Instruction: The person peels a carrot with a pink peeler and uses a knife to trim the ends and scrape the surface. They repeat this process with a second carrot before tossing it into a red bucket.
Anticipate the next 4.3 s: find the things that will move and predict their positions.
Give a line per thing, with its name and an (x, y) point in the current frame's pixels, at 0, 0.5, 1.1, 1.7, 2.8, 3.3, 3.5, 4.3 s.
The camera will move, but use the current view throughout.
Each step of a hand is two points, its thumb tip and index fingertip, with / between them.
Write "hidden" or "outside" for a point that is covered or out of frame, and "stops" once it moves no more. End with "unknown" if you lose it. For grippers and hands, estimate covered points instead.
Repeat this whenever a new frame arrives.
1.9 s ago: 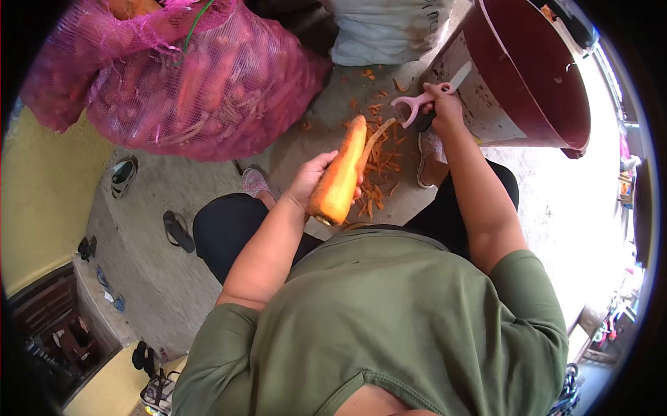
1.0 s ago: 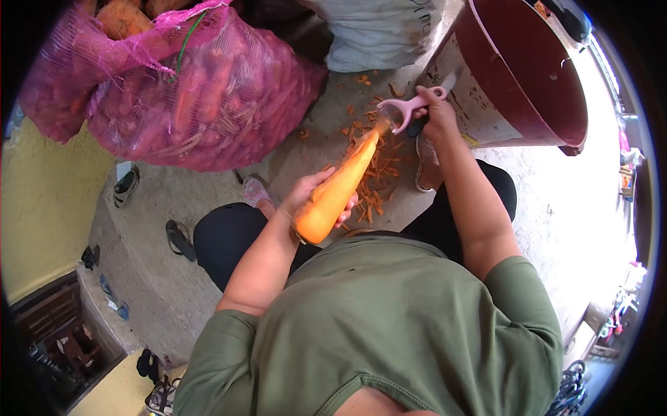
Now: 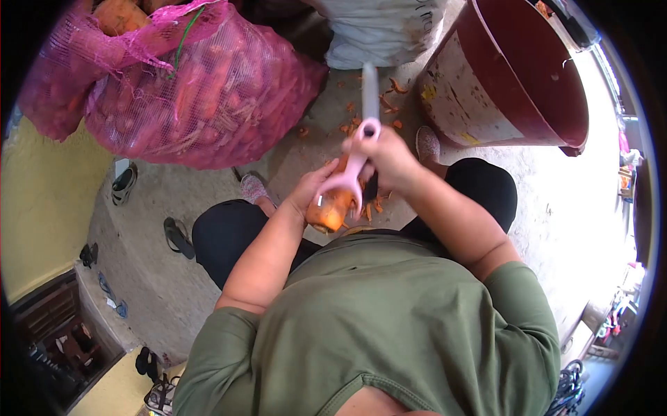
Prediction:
large orange carrot: (336, 198) (340, 190) (340, 189) (348, 188) (345, 188) (349, 191) (342, 185) (342, 182)
pink peeler: (352, 170) (389, 118) (398, 120) (396, 110) (403, 108) (401, 111) (384, 124) (422, 99)
black-handled knife: (370, 116) (405, 128) (423, 93) (424, 87) (433, 93) (432, 90) (418, 94) (456, 88)
left hand: (333, 157)/(355, 170) (335, 162)/(361, 179) (334, 162)/(360, 178) (343, 165)/(366, 179) (338, 166)/(362, 181) (345, 165)/(367, 169) (337, 160)/(358, 168) (332, 159)/(355, 164)
right hand: (349, 144)/(355, 143) (396, 93)/(402, 99) (407, 91)/(412, 97) (402, 90)/(405, 94) (411, 88)/(415, 92) (408, 91)/(412, 95) (390, 101)/(395, 104) (430, 83)/(433, 88)

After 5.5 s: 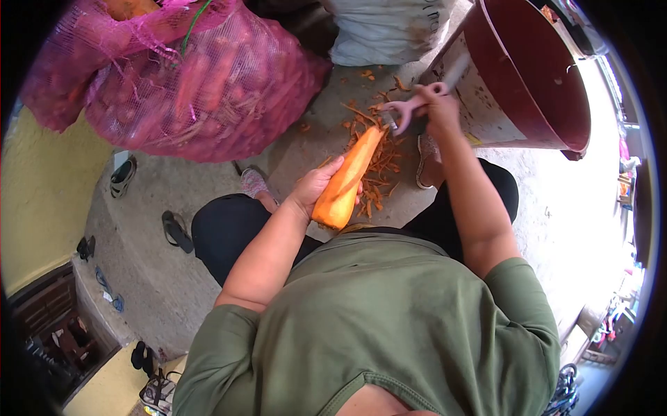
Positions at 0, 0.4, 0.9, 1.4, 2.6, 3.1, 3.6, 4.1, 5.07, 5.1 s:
large orange carrot: (347, 180) (341, 187) (339, 182) (338, 188) (352, 179) (337, 163) (336, 163) (318, 152) (346, 168) (348, 167)
pink peeler: (412, 105) (359, 159) (355, 172) (356, 168) (411, 108) (413, 134) (399, 166) (388, 164) (381, 158) (381, 159)
black-handled knife: (447, 83) (384, 109) (372, 116) (377, 114) (443, 91) (431, 148) (375, 135) (383, 125) (374, 123) (373, 124)
left hand: (339, 153)/(361, 161) (338, 152)/(360, 166) (338, 152)/(361, 165) (335, 151)/(357, 165) (355, 194)/(351, 161) (338, 181)/(333, 148) (337, 181)/(331, 149) (311, 130)/(322, 135) (361, 182)/(359, 148) (364, 182)/(359, 148)
right hand: (418, 87)/(422, 90) (360, 130)/(365, 132) (349, 149)/(354, 147) (354, 142)/(362, 142) (419, 88)/(422, 93) (405, 114)/(410, 116) (379, 152)/(392, 154) (377, 151)/(382, 152) (371, 149)/(375, 148) (371, 150)/(376, 150)

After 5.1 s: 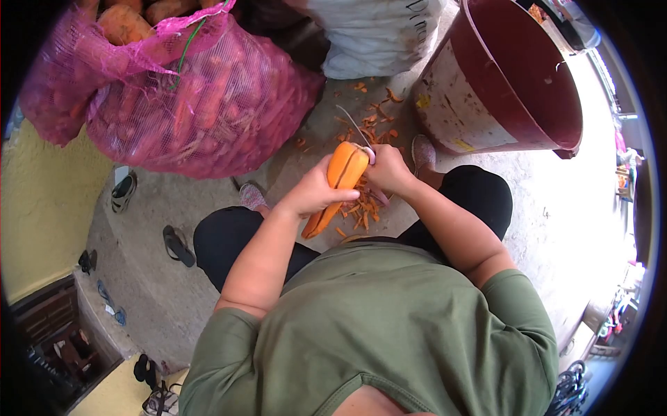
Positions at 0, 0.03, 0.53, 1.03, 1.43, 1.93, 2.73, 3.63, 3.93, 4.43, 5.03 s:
large orange carrot: (338, 183) (340, 181) (331, 169) (334, 168) (337, 179) (336, 181) (328, 171) (346, 179) (323, 165) (320, 169) (319, 162)
pink peeler: (372, 172) (372, 172) (376, 176) (369, 171) (368, 165) (369, 168) (371, 173) (396, 198) (377, 170) (384, 186) (371, 201)
black-handled knife: (364, 137) (363, 139) (366, 165) (360, 161) (363, 158) (360, 157) (359, 164) (367, 163) (370, 162) (373, 149) (355, 159)
left hand: (352, 196)/(350, 162) (355, 196)/(350, 162) (340, 185)/(329, 164) (341, 185)/(327, 167) (347, 192)/(347, 176) (348, 194)/(347, 181) (340, 188)/(341, 171) (350, 186)/(351, 161) (331, 171)/(324, 149) (319, 148)/(325, 144) (320, 153)/(318, 132)
right hand: (362, 163)/(366, 162) (362, 164)/(367, 164) (371, 178)/(383, 181) (366, 170)/(375, 175) (367, 168)/(376, 170) (367, 165)/(377, 168) (368, 171)/(376, 171) (368, 168)/(380, 171) (370, 167)/(380, 169) (370, 179)/(378, 174) (351, 187)/(361, 189)

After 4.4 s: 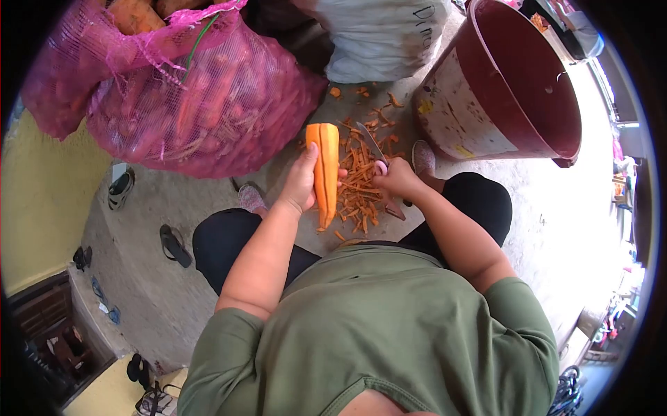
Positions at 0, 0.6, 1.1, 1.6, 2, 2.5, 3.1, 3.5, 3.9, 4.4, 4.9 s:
pink peeler: (387, 191) (376, 206) (377, 209) (371, 204) (370, 201) (363, 201) (375, 210) (363, 209) (365, 213) (360, 212) (369, 209)
black-handled knife: (377, 154) (361, 164) (360, 167) (363, 162) (356, 167) (359, 158) (355, 170) (351, 169) (352, 169) (345, 172) (350, 167)
left hand: (326, 152)/(330, 148) (328, 156)/(326, 135) (343, 165)/(331, 139) (336, 157)/(324, 137) (344, 156)/(322, 137) (307, 143)/(328, 146) (316, 145)/(321, 137) (317, 144)/(319, 133) (323, 144)/(311, 132) (328, 143)/(309, 135) (291, 133)/(315, 131)
right hand: (373, 183)/(381, 179) (356, 191)/(366, 193) (357, 200)/(366, 197) (357, 187)/(364, 188) (353, 185)/(361, 185) (349, 186)/(353, 189) (355, 202)/(362, 200) (347, 195)/(358, 195) (347, 192)/(361, 197) (342, 193)/(356, 195) (353, 200)/(359, 199)

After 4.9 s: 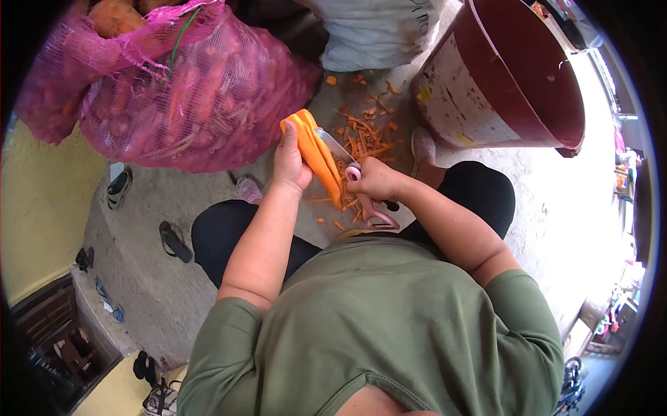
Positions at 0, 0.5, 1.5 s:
left hand: (283, 124)/(308, 121) (306, 126)/(309, 121) (294, 120)/(287, 119)
right hand: (349, 191)/(355, 190) (351, 195)/(359, 195) (338, 181)/(355, 185)

